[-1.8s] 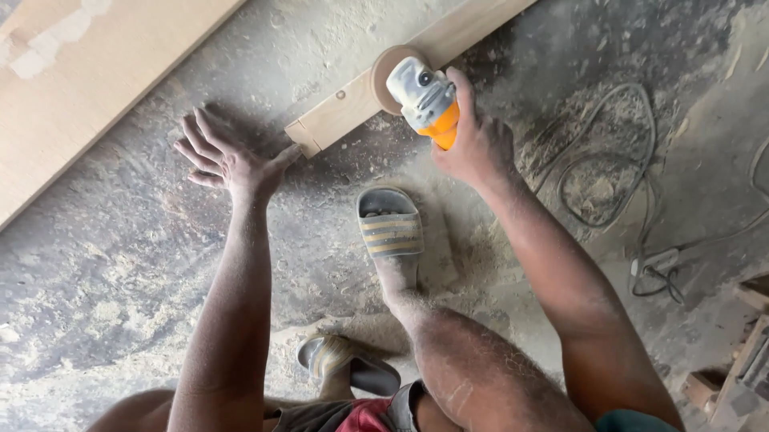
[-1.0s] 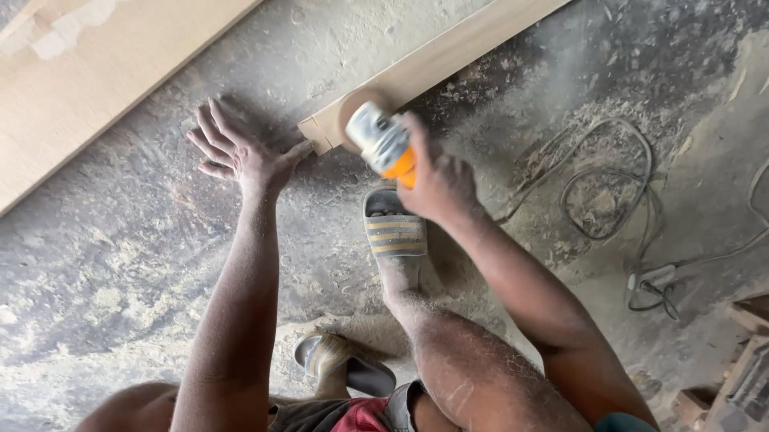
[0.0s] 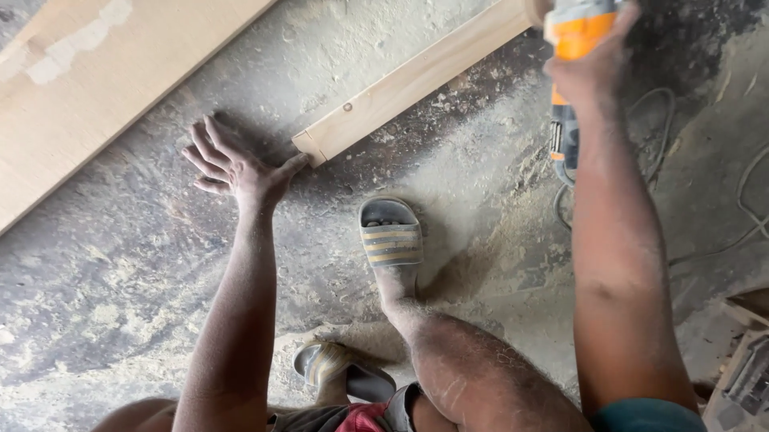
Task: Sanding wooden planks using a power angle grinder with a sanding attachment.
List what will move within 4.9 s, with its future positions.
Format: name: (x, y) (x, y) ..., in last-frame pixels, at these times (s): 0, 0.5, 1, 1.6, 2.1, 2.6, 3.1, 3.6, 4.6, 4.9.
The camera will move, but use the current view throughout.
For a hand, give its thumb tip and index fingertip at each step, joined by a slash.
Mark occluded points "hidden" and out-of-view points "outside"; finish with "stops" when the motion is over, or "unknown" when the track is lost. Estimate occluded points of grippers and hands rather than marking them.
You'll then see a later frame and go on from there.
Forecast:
orange angle grinder: (579, 42) (540, 52) (606, 58) (379, 193) (450, 123) (332, 189) (462, 105) (364, 164) (441, 133) (510, 88)
narrow pale wooden plank: (415, 78) (415, 78) (449, 61) (345, 135) (326, 139) (329, 136) (321, 143) (311, 152) (323, 143) (317, 150)
left hand: (308, 158)/(205, 122) (304, 157)/(199, 123) (379, 141)/(322, 77) (207, 216)/(164, 195) (254, 203)/(179, 163) (256, 203)/(176, 160) (260, 198)/(177, 163) (257, 200)/(179, 164) (250, 202)/(174, 163) (260, 206)/(176, 171)
right hand: (567, 73)/outside (533, 80)/(574, 10) (610, 28)/outside (383, 213)/(385, 158) (447, 149)/(477, 90) (351, 207)/(336, 153) (458, 134)/(494, 67) (380, 179)/(374, 128) (444, 153)/(462, 95) (504, 114)/(537, 49)

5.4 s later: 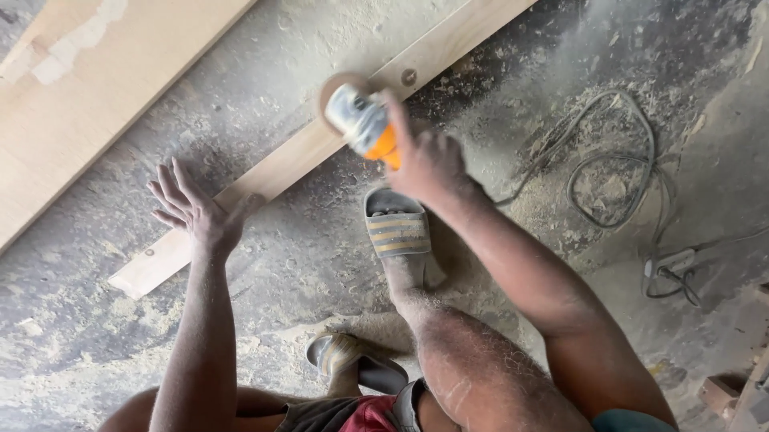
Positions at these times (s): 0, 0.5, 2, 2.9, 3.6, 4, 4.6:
orange angle grinder: (375, 134) (542, 59) (353, 160) (463, 83) (578, 29) (451, 149) (431, 121)
narrow pale wooden plank: (315, 144) (311, 141) (286, 177) (287, 175) (290, 175) (260, 195) (268, 188)
left hand: (264, 195)/(176, 161) (240, 225)/(218, 194) (270, 191)/(210, 159) (269, 190)/(210, 157) (275, 199)/(215, 160) (210, 246)/(159, 214) (281, 196)/(199, 156)
right hand: (396, 149)/(389, 90) (524, 78)/(597, 19) (376, 164)/(363, 118) (465, 109)/(491, 39) (573, 50)/outside (439, 167)/(469, 107) (433, 145)/(447, 79)

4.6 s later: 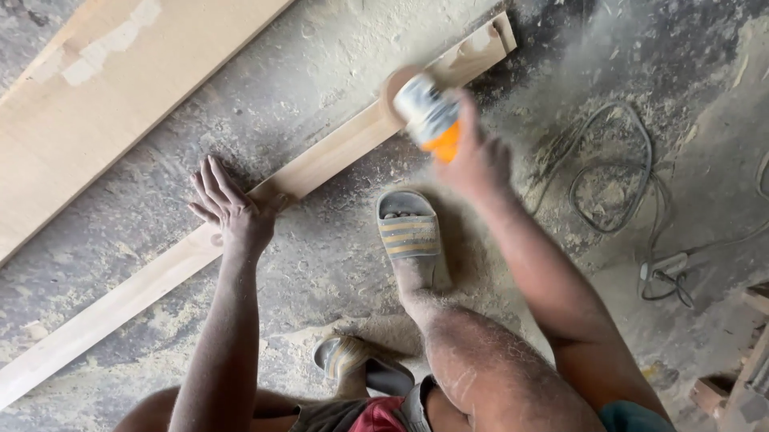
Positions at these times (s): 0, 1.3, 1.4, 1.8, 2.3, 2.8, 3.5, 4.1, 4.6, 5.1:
orange angle grinder: (437, 128) (519, 84) (483, 99) (440, 114) (437, 121) (478, 106) (562, 123) (542, 140) (539, 165) (535, 181)
narrow pale wooden plank: (276, 190) (294, 181) (296, 182) (291, 185) (288, 186) (277, 186) (133, 204) outside stops
wide tan plank with white filler patches: (114, 102) (114, 102) (114, 102) (114, 102) (114, 102) (114, 102) (114, 102) (80, 121) (306, 128) (407, 83)
left hand: (288, 197)/(211, 157) (293, 193)/(213, 157) (296, 193)/(214, 156) (291, 194)/(208, 157) (290, 193)/(213, 156) (287, 191)/(202, 157) (119, 225)/(93, 206) (64, 248)/outside (269, 196)/(230, 128) (172, 214)/(92, 248)
right hand: (439, 151)/(454, 88) (514, 112)/(558, 47) (484, 124)/(512, 64) (450, 136)/(461, 74) (442, 129)/(460, 81) (477, 127)/(502, 66) (550, 124)/(618, 71) (530, 141)/(563, 98) (536, 168)/(537, 136) (525, 181)/(541, 153)

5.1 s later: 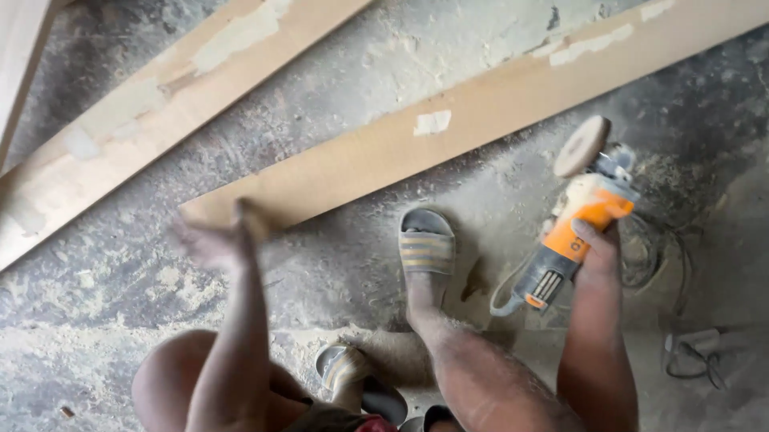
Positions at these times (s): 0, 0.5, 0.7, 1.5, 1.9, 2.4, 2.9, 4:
orange angle grinder: (580, 222) (563, 216) (571, 212) (583, 253) (574, 250) (507, 244) (479, 339) (419, 282)
wide tan plank with white filler patches: (469, 116) (515, 98) (524, 84) (527, 84) (527, 84) (527, 84) (527, 84) (567, 125)
left hand: (240, 196)/(169, 212) (321, 186)/(297, 178) (335, 184)/(318, 155) (301, 296)/(270, 246) (312, 309)/(282, 276) (306, 343)/(281, 307) (324, 401)/(317, 389) (262, 253)/(303, 223)
right hand: (571, 221)/(589, 197) (565, 217)/(555, 194) (566, 218)/(561, 192) (558, 262)/(611, 213) (540, 262)/(610, 199) (510, 266)/(518, 207) (498, 339)/(453, 325) (429, 300)/(407, 248)

